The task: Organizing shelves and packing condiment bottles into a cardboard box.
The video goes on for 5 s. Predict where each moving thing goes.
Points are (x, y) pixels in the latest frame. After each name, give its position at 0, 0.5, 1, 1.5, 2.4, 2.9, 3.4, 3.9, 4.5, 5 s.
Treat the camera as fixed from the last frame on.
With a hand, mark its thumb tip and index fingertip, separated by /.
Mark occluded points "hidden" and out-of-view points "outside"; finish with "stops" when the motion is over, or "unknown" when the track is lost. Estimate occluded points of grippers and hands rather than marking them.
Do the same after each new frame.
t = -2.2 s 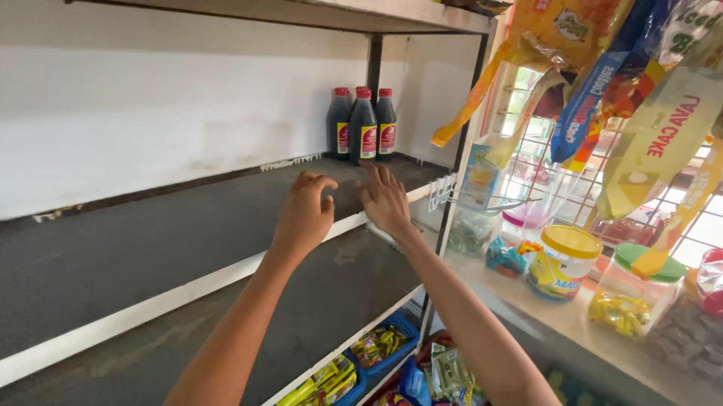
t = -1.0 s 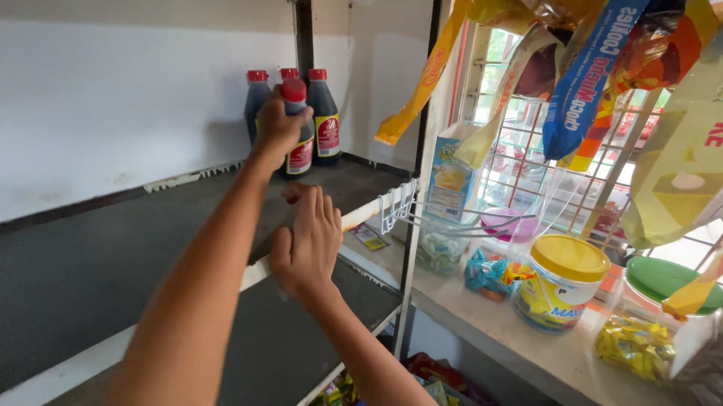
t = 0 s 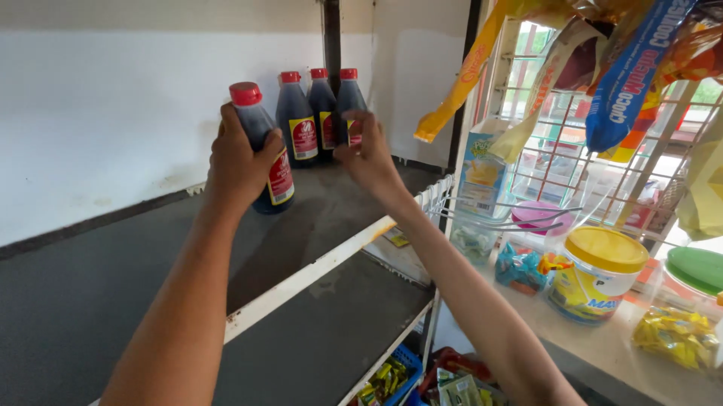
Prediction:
soy sauce bottle with red cap: (262, 152) (260, 149) (259, 148) (187, 180) hidden hidden hidden hidden hidden hidden
soy sauce bottle with red cap: (351, 113) (352, 119) (342, 124) (285, 155) hidden hidden hidden hidden hidden hidden
left hand: (277, 131)/(240, 104) (273, 131)/(235, 103) (275, 128)/(241, 101) (185, 129)/(179, 123) unknown
right hand: (341, 149)/(349, 115) (339, 91)/(360, 74) (329, 102)/(335, 91) (274, 122)/(268, 103) unknown

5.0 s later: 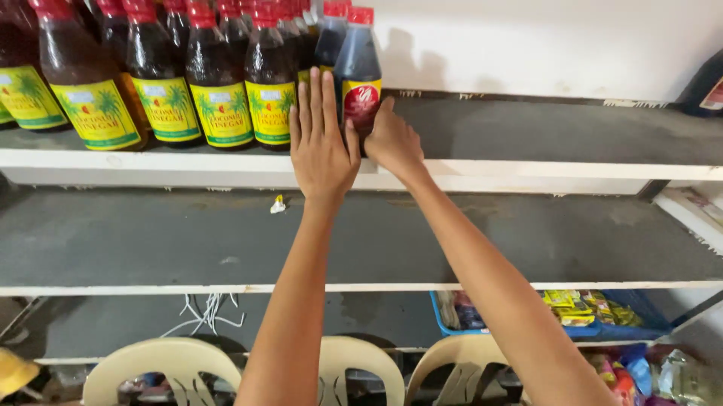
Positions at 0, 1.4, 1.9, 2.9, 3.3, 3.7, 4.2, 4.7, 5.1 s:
soy sauce bottle with red cap: (358, 81) (296, 82) stops
soy sauce bottle with red cap: (707, 88) (707, 88) (707, 88) (707, 88) (694, 87) (715, 86) (665, 100) (657, 99) (658, 97)
left hand: (347, 116)/(322, 71) (335, 145)/(346, 110) (637, 162)/(673, 133) outside outside outside/(722, 92) outside/(695, 66) (711, 78)/(676, 63) (707, 78)/(671, 63)
right hand: (361, 131)/(384, 114) (406, 192)/(401, 156) outside outside (714, 57)/(720, 28) outside outside outside outside

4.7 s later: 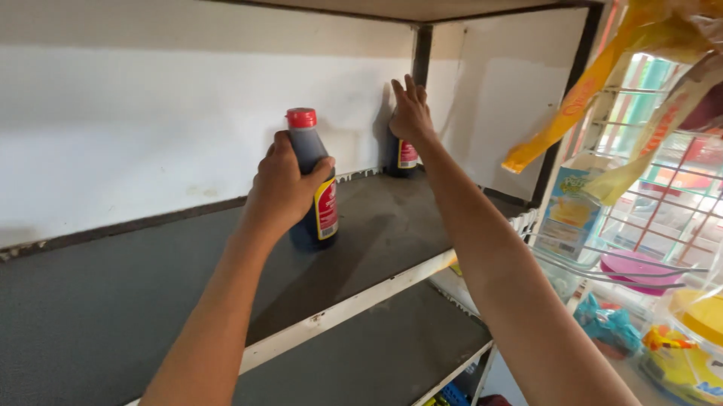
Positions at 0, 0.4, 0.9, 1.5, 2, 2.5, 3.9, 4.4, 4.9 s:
soy sauce bottle with red cap: (313, 183) (313, 181) (294, 184) (134, 265) outside hidden outside outside outside
soy sauce bottle with red cap: (404, 141) (393, 143) (391, 147) (383, 239) outside hidden hidden hidden hidden
left hand: (330, 162)/(292, 146) (329, 161)/(290, 145) (310, 157)/(273, 141) (89, 203)/(78, 190) outside unknown
right hand: (399, 115)/(395, 78) (394, 112)/(393, 95) (380, 130)/(387, 115) (330, 157)/(351, 134) outside/(17, 158) unknown

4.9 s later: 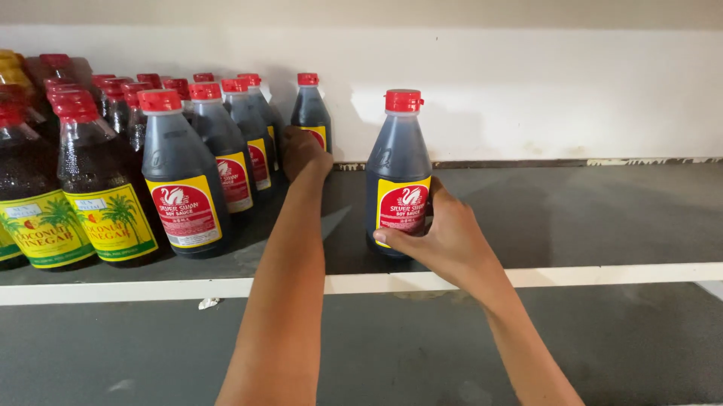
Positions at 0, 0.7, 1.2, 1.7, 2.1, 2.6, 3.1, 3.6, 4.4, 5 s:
soy sauce bottle with red cap: (311, 122) (303, 136) (303, 136) (303, 136) (303, 136) (303, 136) (303, 136) (303, 136) hidden hidden
soy sauce bottle with red cap: (399, 177) (395, 179) (404, 196) (343, 181) (304, 147) (316, 141) (291, 166) (291, 166) hidden hidden
left hand: (329, 156)/(290, 134) (344, 182)/(333, 177) (272, 254)/(264, 266) (266, 242)/(261, 254) (261, 240)/(257, 254) (259, 244)/(253, 260) (263, 244)/(255, 256) (260, 249)/(259, 250) (319, 303)/(316, 307) (589, 325)/(558, 262)
right hand: (377, 235)/(403, 193) (376, 237)/(406, 194) (403, 239)/(400, 198) (336, 220)/(347, 197) (310, 184)/(314, 169) (342, 180)/(340, 170) (323, 174)/(339, 164) (523, 289)/(541, 232) outside outside

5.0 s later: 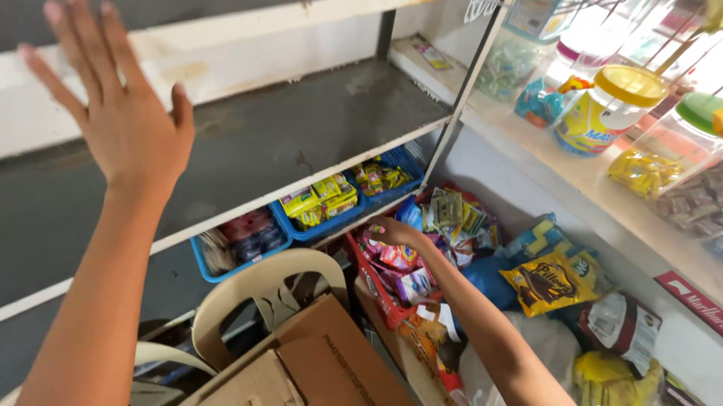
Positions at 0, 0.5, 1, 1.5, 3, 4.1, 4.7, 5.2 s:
blue basket of yellow Knorr sinigang packets: (319, 204) (319, 204) (323, 204) (322, 206) (339, 221) (411, 324) (459, 165) outside
left hand: (176, 95)/(97, 21) (234, 93)/(226, 43) (311, 294)/(317, 281) (309, 285)/(312, 288) (302, 222)/(293, 224) (370, 363)/(342, 321) (373, 199)/(316, 120) outside
right hand: (368, 237)/(368, 221) (326, 228)/(331, 225) (323, 213)/(325, 209) (321, 216)/(320, 216) (362, 255)/(359, 258) unknown

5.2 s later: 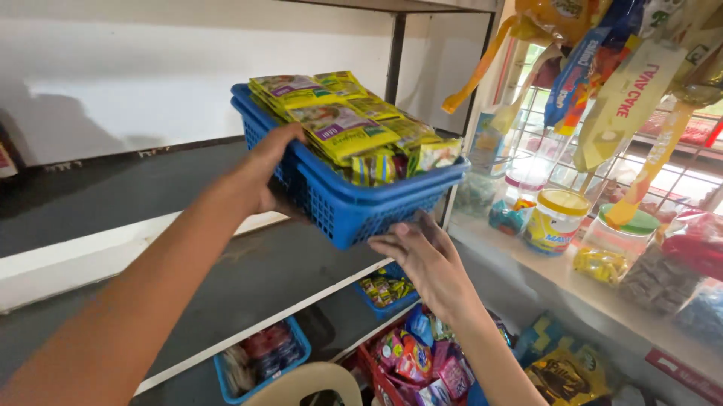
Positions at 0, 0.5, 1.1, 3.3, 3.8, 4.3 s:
blue basket of yellow Knorr sinigang packets: (348, 152) (332, 132) (335, 123) hidden hidden hidden
blue basket of small yellow seasoning packs: (387, 289) (387, 289) (387, 289) (387, 289) (387, 289) (403, 290)
left hand: (307, 136)/(318, 149) (288, 111)/(292, 127) (310, 101)/(308, 119) (355, 159)/(335, 158) (398, 317)/(398, 291) outside/(379, 400)
right hand: (409, 226)/(400, 217) (373, 179)/(388, 154) (358, 137)/(375, 84) (412, 150)/(415, 158) (409, 300)/(416, 287) (388, 295)/(387, 295)

